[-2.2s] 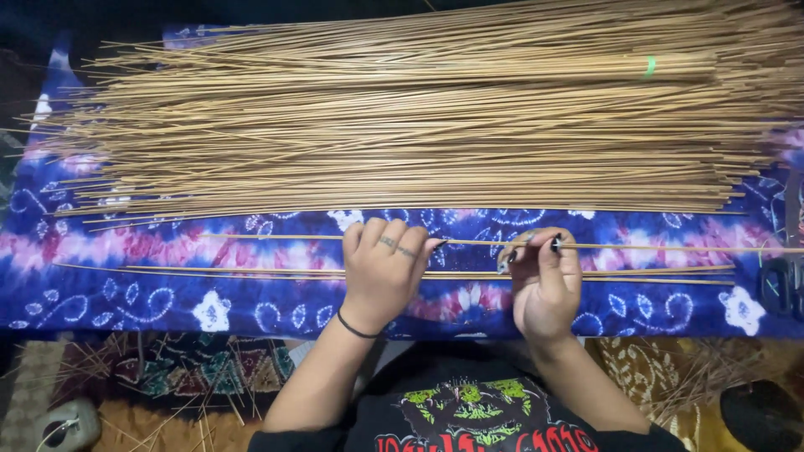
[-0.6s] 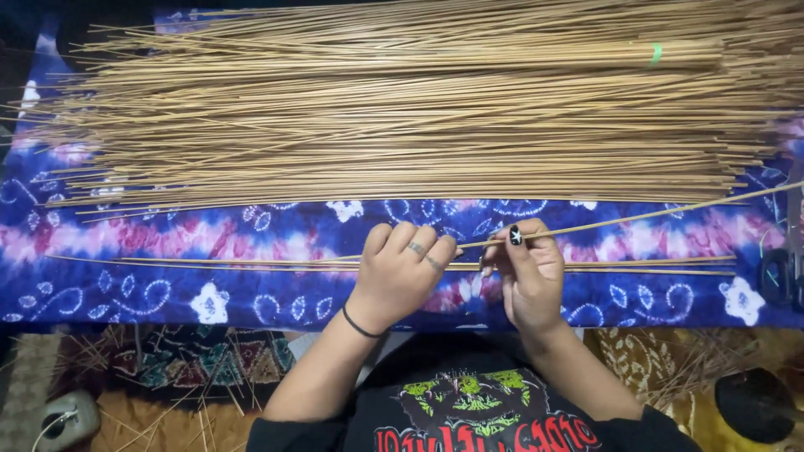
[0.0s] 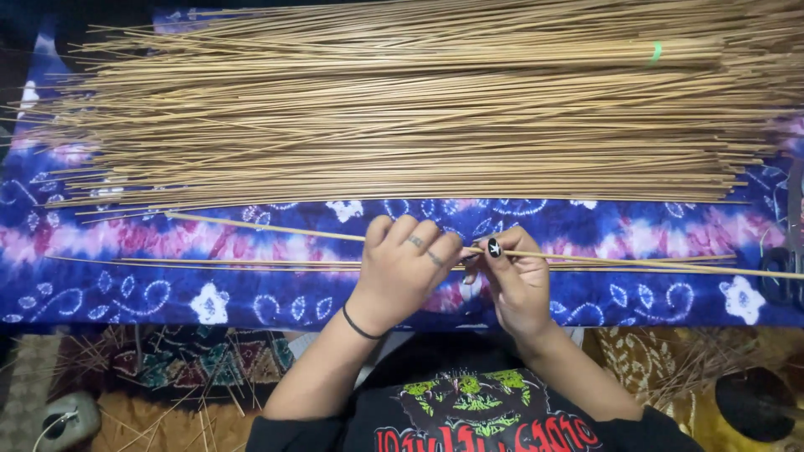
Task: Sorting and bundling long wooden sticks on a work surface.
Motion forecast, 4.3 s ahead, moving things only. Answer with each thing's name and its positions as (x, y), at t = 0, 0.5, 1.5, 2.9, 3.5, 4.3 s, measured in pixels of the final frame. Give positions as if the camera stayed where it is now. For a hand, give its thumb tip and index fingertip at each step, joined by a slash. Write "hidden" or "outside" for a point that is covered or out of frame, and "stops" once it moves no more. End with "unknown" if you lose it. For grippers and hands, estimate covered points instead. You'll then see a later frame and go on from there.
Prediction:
single long thin wooden stick: (518, 254) (473, 232) (432, 243) hidden hidden hidden
left hand: (455, 244)/(446, 243) (436, 236)/(435, 230) (451, 242)/(457, 237) (421, 262)/(420, 253) (415, 263)/(413, 253) (406, 173)/(403, 164)
right hand: (500, 241)/(494, 246) (541, 227)/(533, 227) (518, 269)/(522, 265) (519, 263)/(521, 257) (519, 265)/(520, 258) (516, 167)/(519, 162)

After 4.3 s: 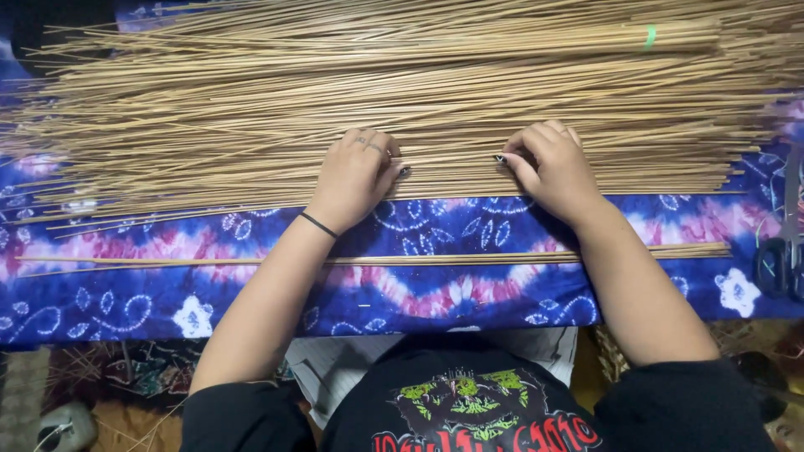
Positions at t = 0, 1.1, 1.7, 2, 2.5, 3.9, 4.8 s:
single long thin wooden stick: hidden (354, 247) (161, 292) (177, 270) (269, 255) (364, 259) (491, 243)
left hand: (393, 170)/(390, 162) (406, 228)/(420, 229) (478, 268)/(470, 262) (477, 266)/(469, 265) (470, 255)/(463, 249) (460, 255)/(455, 254) (447, 251)/(440, 248)
right hand: (507, 160)/(510, 155) (670, 213)/(678, 193) (517, 260)/(505, 258) (536, 257)/(506, 262) (578, 242)/(551, 255) (511, 243)/(495, 251) (516, 234)/(498, 241)

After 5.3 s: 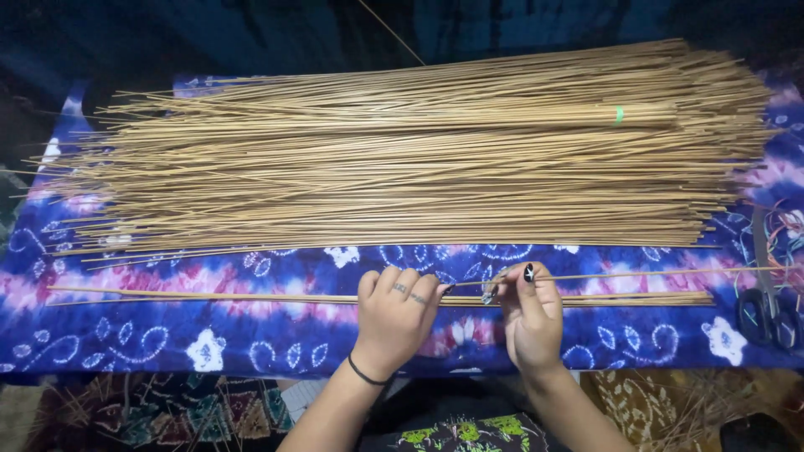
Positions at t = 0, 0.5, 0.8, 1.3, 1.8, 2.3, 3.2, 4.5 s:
single long thin wooden stick: (490, 281) (485, 286) (477, 287) (468, 290) (459, 288) (393, 303) (355, 306) hidden
left hand: (448, 288)/(440, 287) (421, 296)/(420, 312) (385, 285)/(399, 313) (419, 276)/(425, 302) (425, 272)/(427, 309) (449, 288)/(445, 314) (463, 282)/(463, 315) (433, 300)/(460, 292)
right hand: (521, 272)/(506, 281) (487, 285)/(480, 284) (491, 281)/(486, 283) (511, 278)/(493, 293) (515, 280)/(500, 288) (491, 289)/(483, 295) (496, 285)/(484, 291) (579, 300)/(574, 295)

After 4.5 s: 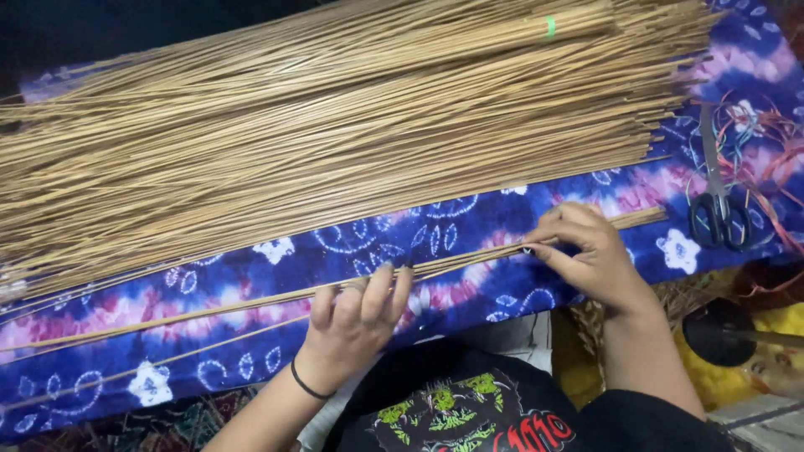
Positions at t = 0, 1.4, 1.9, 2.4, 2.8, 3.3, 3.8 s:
left hand: (378, 284)/(403, 270) (409, 275)/(411, 266) (408, 269)/(412, 263) (401, 269)/(405, 266) (394, 273)/(396, 270) (353, 287)/(353, 275) (349, 280)/(345, 271)
right hand: (532, 248)/(526, 244) (645, 219)/(643, 185) (586, 229)/(584, 223) (476, 259)/(475, 254) (465, 261)/(465, 254) (451, 264)/(451, 256) (450, 250)/(450, 238)

